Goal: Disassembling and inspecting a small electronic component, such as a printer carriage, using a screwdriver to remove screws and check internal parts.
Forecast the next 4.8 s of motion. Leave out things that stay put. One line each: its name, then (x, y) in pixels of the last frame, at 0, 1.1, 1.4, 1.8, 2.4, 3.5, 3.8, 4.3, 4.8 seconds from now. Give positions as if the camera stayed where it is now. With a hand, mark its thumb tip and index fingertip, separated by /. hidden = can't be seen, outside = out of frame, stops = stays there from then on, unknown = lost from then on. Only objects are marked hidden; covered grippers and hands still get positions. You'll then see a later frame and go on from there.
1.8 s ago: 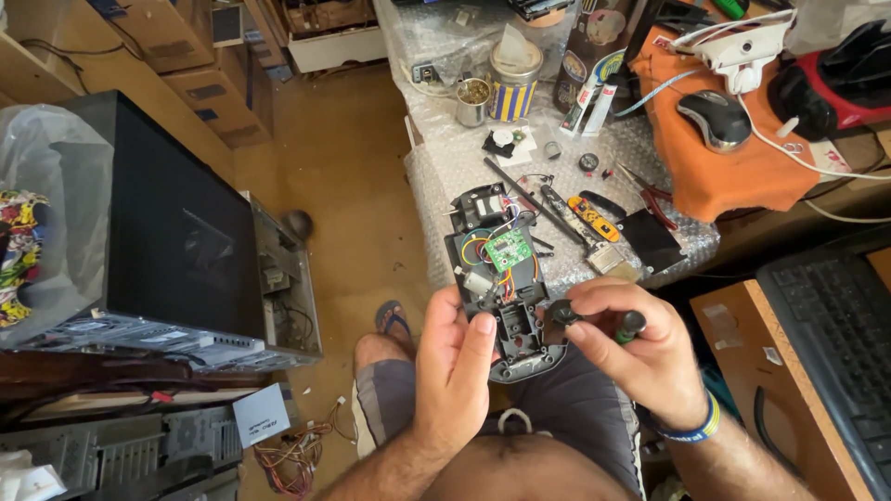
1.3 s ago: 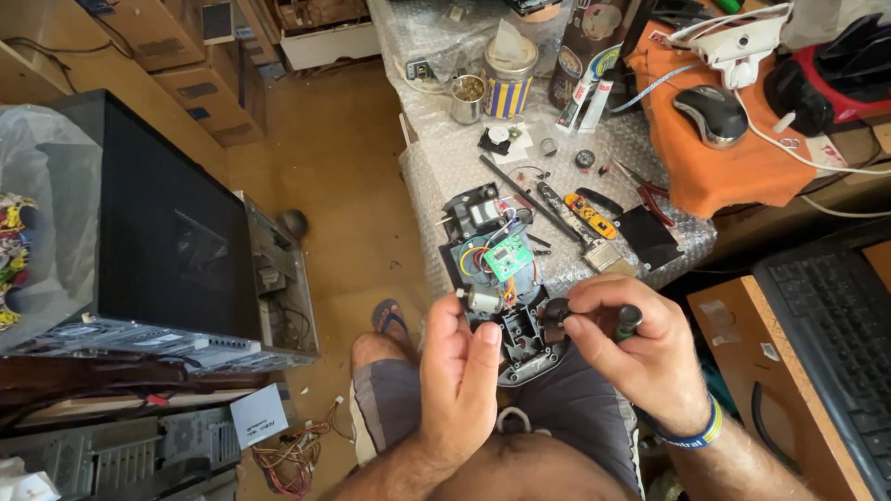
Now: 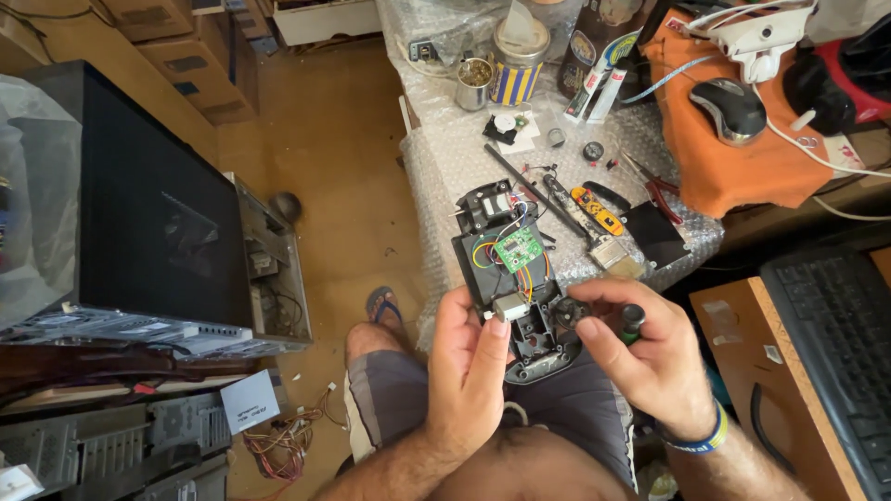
black toy car chassis with green circuit board: (514, 281) (519, 286) (518, 285) (518, 288) (499, 294) (495, 258) (507, 264) (512, 281) (518, 288)
small black toy wheel: (568, 312) (586, 312) (584, 314) (591, 316) (631, 320) (595, 300) (578, 302) (563, 322) (555, 331)
green and black screwdriver: (631, 323) (652, 323) (648, 321) (646, 304) (683, 312) (642, 292) (634, 295) (629, 313) (625, 321)
left hand: (497, 321)/(498, 293) (502, 328)/(504, 302) (502, 328)/(505, 301) (499, 327)/(501, 304) (482, 333)/(487, 313) (480, 284)/(485, 273) (491, 293)/(495, 278) (493, 317)/(496, 299) (494, 321)/(498, 305)
right hand: (584, 323)/(575, 295) (598, 328)/(595, 299) (590, 330)/(588, 297) (605, 329)/(601, 300) (644, 338)/(643, 304) (604, 305)/(605, 289) (586, 313)/(589, 291) (575, 333)/(575, 307) (566, 340)/(567, 318)

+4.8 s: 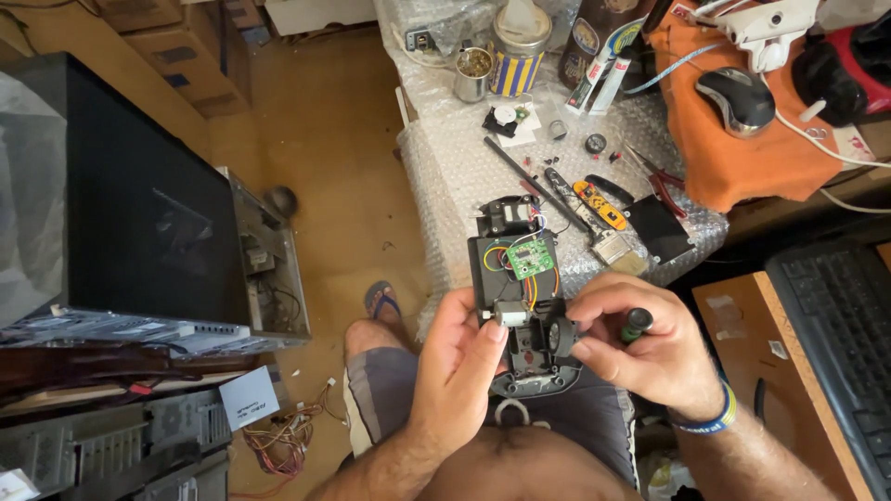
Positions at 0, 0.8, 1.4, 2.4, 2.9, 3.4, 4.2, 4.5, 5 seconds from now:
small black toy wheel: (561, 335) (581, 332) (588, 325) (596, 308) (569, 326) stops
green and black screwdriver: (635, 326) (657, 322) (653, 329) (656, 321) (616, 336) (625, 340) (627, 360) (616, 357) (621, 348)
left hand: (498, 326)/(501, 308) (506, 325)/(509, 309) (508, 329)/(511, 306) (496, 333)/(498, 303) (498, 333)/(500, 303) (496, 331)/(499, 303) (509, 334)/(508, 304) (512, 331)/(513, 305) (517, 325)/(518, 307)
right hand: (572, 345)/(574, 322) (583, 347)/(608, 317) (590, 340)/(612, 321) (609, 324)/(602, 297) (571, 344)/(583, 323) (589, 345)/(579, 328) (586, 359)/(573, 344) stops

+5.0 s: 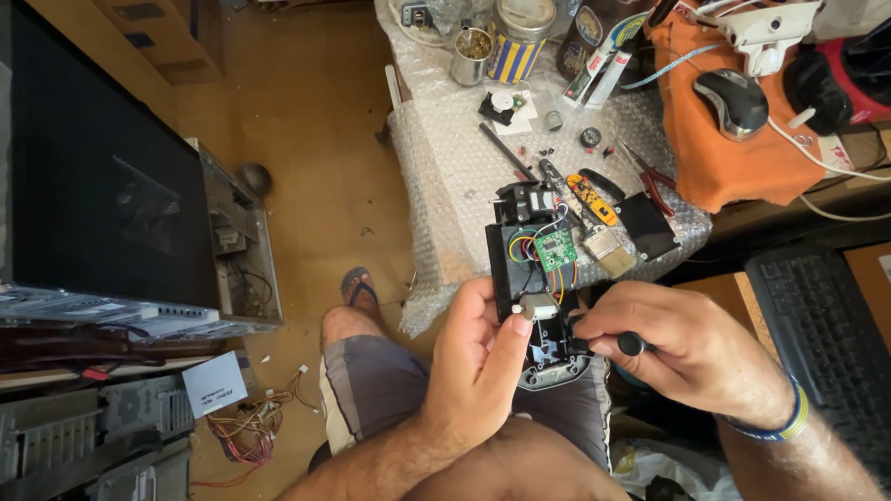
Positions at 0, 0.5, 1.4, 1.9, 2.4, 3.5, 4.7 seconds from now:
black toy car chassis with green circuit board: (537, 283) (539, 283) (564, 286) (562, 286) (557, 288) (557, 288) (568, 298)
small black toy wheel: (576, 326) (586, 329) (609, 337) (604, 334) (597, 332) (601, 346) (613, 349)
green and black screwdriver: (631, 344) (638, 325) (653, 345) (642, 354) (644, 345) (667, 350) (677, 395)
left hand: (524, 318)/(523, 299) (524, 317)/(523, 298) (550, 327)/(545, 296) (544, 326)/(542, 295) (541, 331)/(538, 299) (529, 322)/(531, 302) (543, 329)/(546, 308)
right hand: (599, 348)/(581, 335) (605, 353)/(588, 310) (627, 346)/(607, 329) (626, 344)/(604, 318) (614, 346)/(613, 318) (633, 370)/(610, 320) (679, 390)/(611, 356)

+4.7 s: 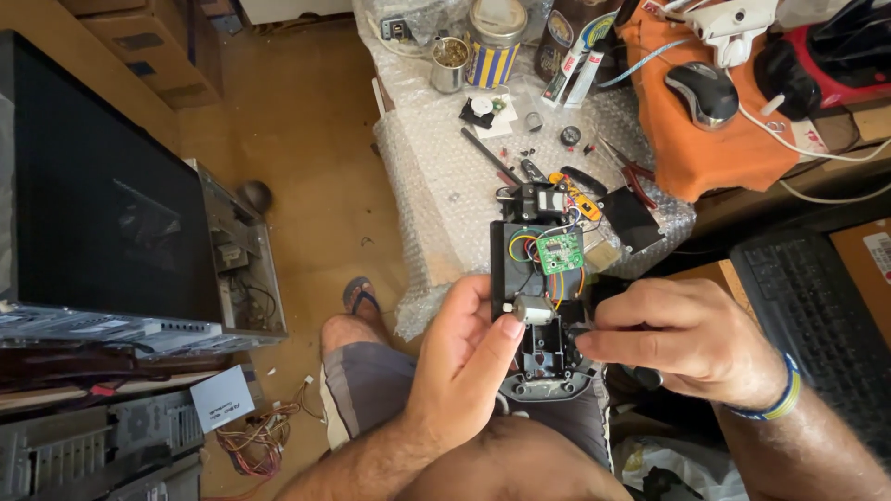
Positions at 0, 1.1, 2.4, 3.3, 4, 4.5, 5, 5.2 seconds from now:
black toy car chassis with green circuit board: (540, 288) (536, 288) (541, 284) (537, 282) (502, 256) (499, 250) (443, 248) (427, 241)
small black toy wheel: (585, 335) (586, 341) (586, 339) (581, 338) (541, 320) (544, 319) (488, 307) (470, 296)
green and black screwdriver: (646, 376) (658, 346) (654, 339) (649, 334) (596, 324) (603, 317) (591, 320) (588, 313)
left hand: (516, 319)/(521, 300) (516, 324)/(520, 303) (517, 319)/(523, 298) (511, 316)/(514, 300) (475, 302)/(480, 288) (476, 297)/(480, 283) (423, 297)/(429, 285) (408, 292)/(414, 282)
right hand: (646, 370)/(585, 343) (612, 365)/(598, 327) (604, 363)/(599, 327) (600, 359)/(588, 321) (553, 335)/(547, 312) (565, 330)/(557, 299) (563, 327)/(561, 311) (561, 321)/(561, 307)

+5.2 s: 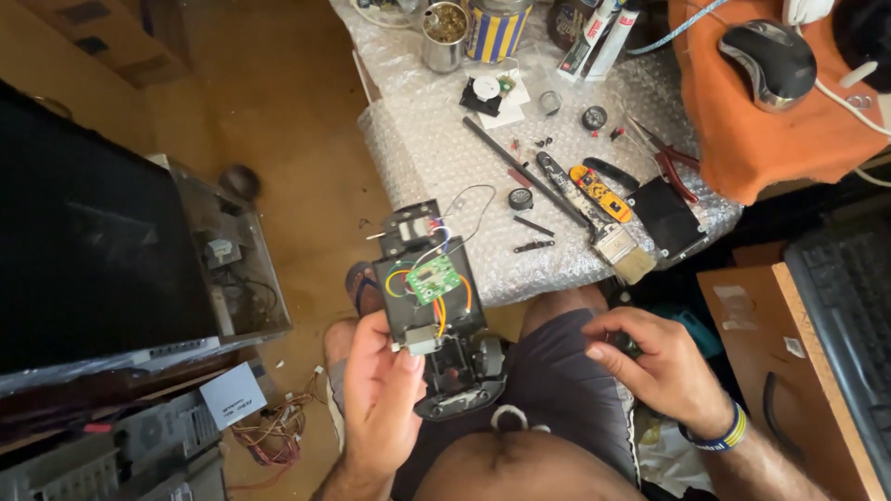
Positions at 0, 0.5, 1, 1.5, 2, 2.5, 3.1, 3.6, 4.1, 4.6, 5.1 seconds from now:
black toy car chassis with green circuit board: (433, 308) (418, 269) (442, 246) (459, 235) (466, 243) (471, 255) (442, 260) stops
small black toy wheel: (489, 355) (468, 321) (482, 288) (495, 268) (497, 270) (497, 275) (479, 272) stops
green and black screwdriver: (622, 342) (600, 330) (575, 340) (573, 349) (589, 366) (614, 419) (611, 421) (602, 439) outside outside outside
left hand: (413, 351)/(419, 331) (397, 320)/(403, 298) (424, 286)/(426, 267) (445, 263)/(447, 251) (447, 268)/(444, 279) (447, 273)/(437, 296) (387, 299)/(388, 300) (355, 358)/(358, 361) (385, 449)/(376, 440) outside outside
right hand: (591, 352)/(589, 332) (572, 334)/(571, 320) (545, 348)/(545, 335) (542, 358)/(540, 347) (560, 378)/(554, 362) (583, 435)/(577, 414) (584, 441)/(577, 416) (578, 454)/(574, 435) outside outside outside

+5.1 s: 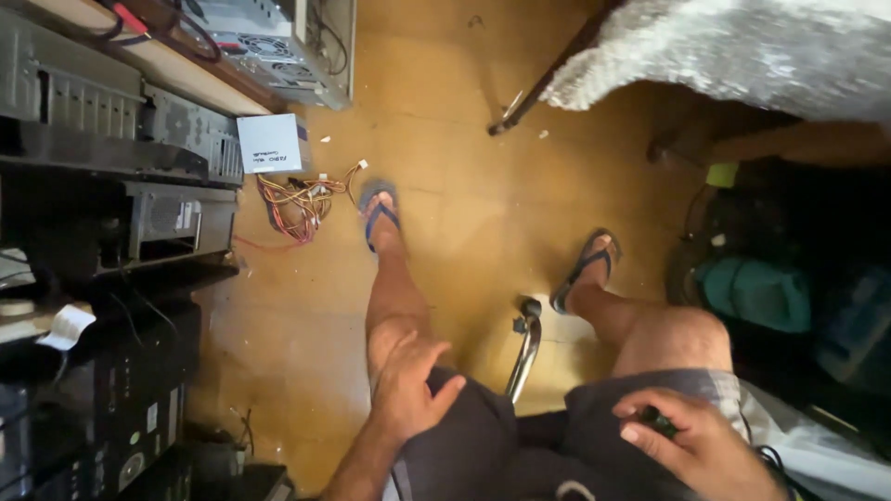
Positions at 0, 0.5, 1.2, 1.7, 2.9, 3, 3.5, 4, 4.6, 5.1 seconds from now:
green and black screwdriver: (656, 420) (518, 325) (519, 335) hidden (507, 215) (526, 204) (689, 91) outside outside outside
small black plastic cover: (519, 326) (519, 326) (519, 326) (519, 326) (481, 206) (495, 194) (613, 80) outside outside outside
left hand: (461, 378)/(449, 349) (405, 332)/(402, 316) (431, 316)/(429, 313) (420, 298)/(423, 282) (432, 289)/(427, 275) (438, 252)/(429, 244) (469, 260)/(455, 243) (470, 224)/(458, 208) (527, 36)/(531, 19) outside
right hand: (627, 430)/(617, 414) (496, 331)/(497, 331) (500, 333)/(500, 337) (499, 342)/(505, 339) (486, 221)/(493, 218) (500, 206)/(510, 203) (639, 98)/(638, 87) outside outside outside

